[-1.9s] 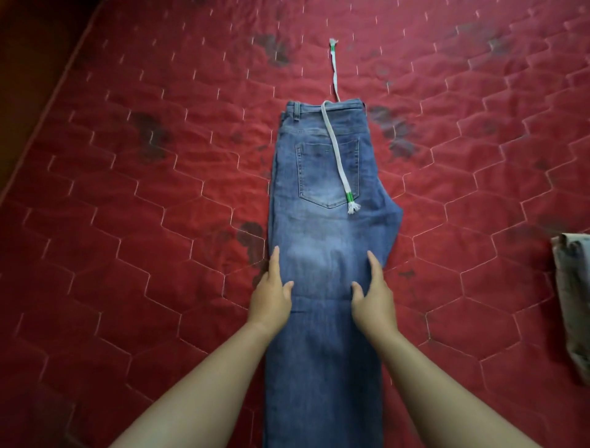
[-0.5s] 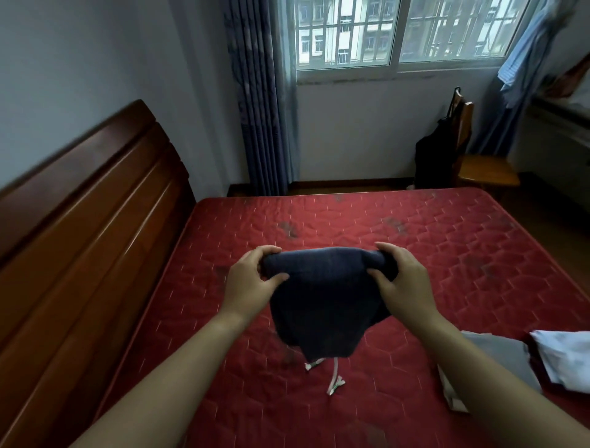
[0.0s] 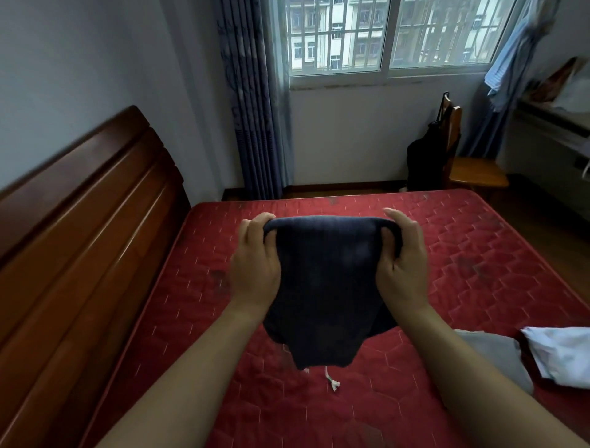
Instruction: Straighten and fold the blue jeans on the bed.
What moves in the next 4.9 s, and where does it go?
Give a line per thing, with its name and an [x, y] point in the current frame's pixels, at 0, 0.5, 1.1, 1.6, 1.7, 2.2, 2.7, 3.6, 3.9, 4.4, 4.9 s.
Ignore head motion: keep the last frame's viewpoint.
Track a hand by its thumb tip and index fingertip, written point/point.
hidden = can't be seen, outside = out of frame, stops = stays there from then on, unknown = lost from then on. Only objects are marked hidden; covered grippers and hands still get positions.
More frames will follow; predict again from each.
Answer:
blue jeans with white drawstring: [329, 285] [327, 322] [311, 345] [309, 351] [310, 352] [310, 343] [306, 315] [310, 345] [308, 334] [310, 344] [311, 331]
left hand: [270, 230]/[272, 218] [301, 258]/[291, 246] [298, 355]/[292, 339] [297, 400]/[288, 384] [297, 399]/[284, 382] [311, 372]/[308, 368] [295, 301]/[285, 299] [300, 357]/[292, 338] [290, 326]/[280, 312] [298, 341]/[283, 325] [297, 324]/[285, 306]
right hand: [386, 231]/[382, 216] [356, 256]/[360, 244] [327, 351]/[329, 337] [316, 416]/[315, 400] [317, 417]/[316, 400] [337, 392]/[338, 379] [315, 320]/[324, 303] [321, 349]/[327, 329] [318, 321]/[322, 302] [318, 332]/[324, 320] [327, 320]/[328, 305]

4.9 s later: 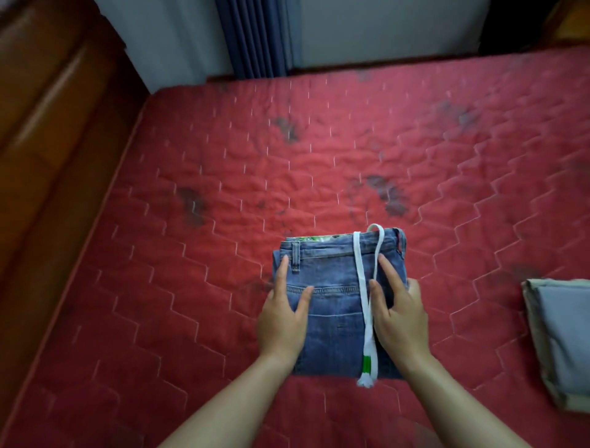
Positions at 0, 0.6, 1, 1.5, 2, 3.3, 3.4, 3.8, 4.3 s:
blue jeans with white drawstring: [338, 305] hidden hidden hidden outside outside outside outside outside
folded grey and beige clothes: [562, 340] [562, 340] [562, 340] [562, 340] [562, 340] [562, 340] [562, 340] [508, 292] [510, 292]

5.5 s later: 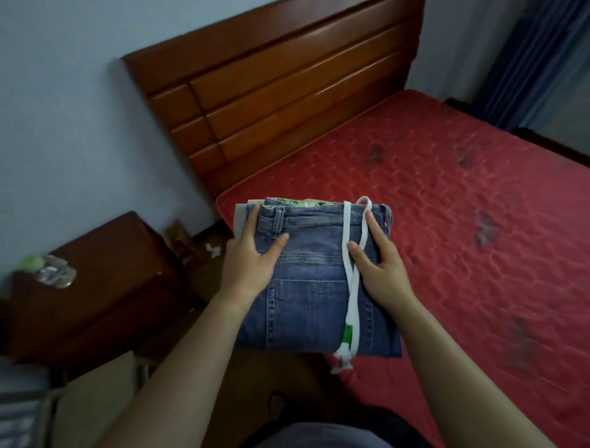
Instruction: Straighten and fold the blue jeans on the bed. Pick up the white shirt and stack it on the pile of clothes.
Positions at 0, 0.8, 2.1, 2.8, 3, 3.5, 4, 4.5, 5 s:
blue jeans with white drawstring: [315, 279] [210, 167] [245, 189] [253, 192] stops
folded grey and beige clothes: [245, 212] [191, 143] [229, 188] [242, 217] stops
left hand: [286, 231]/[258, 200] [186, 150]/[167, 141] [233, 181]/[219, 177] [227, 99]/[228, 85] [252, 94]/[258, 74] [394, 266]/[440, 231] outside unknown
right hand: [348, 242]/[366, 209] [227, 147]/[230, 125] [249, 174]/[253, 165] [243, 93]/[257, 83] [270, 91]/[292, 80] [427, 305]/[498, 309] unknown

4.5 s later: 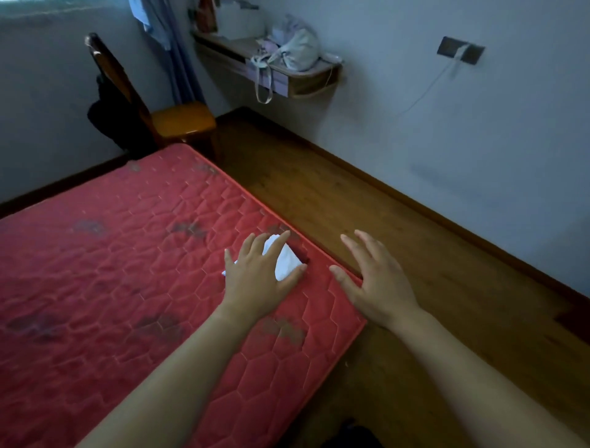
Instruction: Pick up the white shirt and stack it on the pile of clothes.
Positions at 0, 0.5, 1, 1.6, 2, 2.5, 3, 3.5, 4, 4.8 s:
folded white shirt: [279, 258] [279, 258] [279, 258] [267, 272] [262, 261] [214, 311] outside hidden hidden hidden
left hand: [303, 265]/[287, 230] [268, 225]/[248, 217] [248, 259]/[231, 256] [249, 272]/[232, 271] [239, 259]/[219, 255] [166, 336]/[115, 354] unknown
right hand: [333, 265]/[342, 232] [288, 222]/[284, 205] [278, 252]/[278, 236] [269, 257]/[272, 243] [264, 245]/[263, 226] [212, 282]/[196, 248] outside unknown

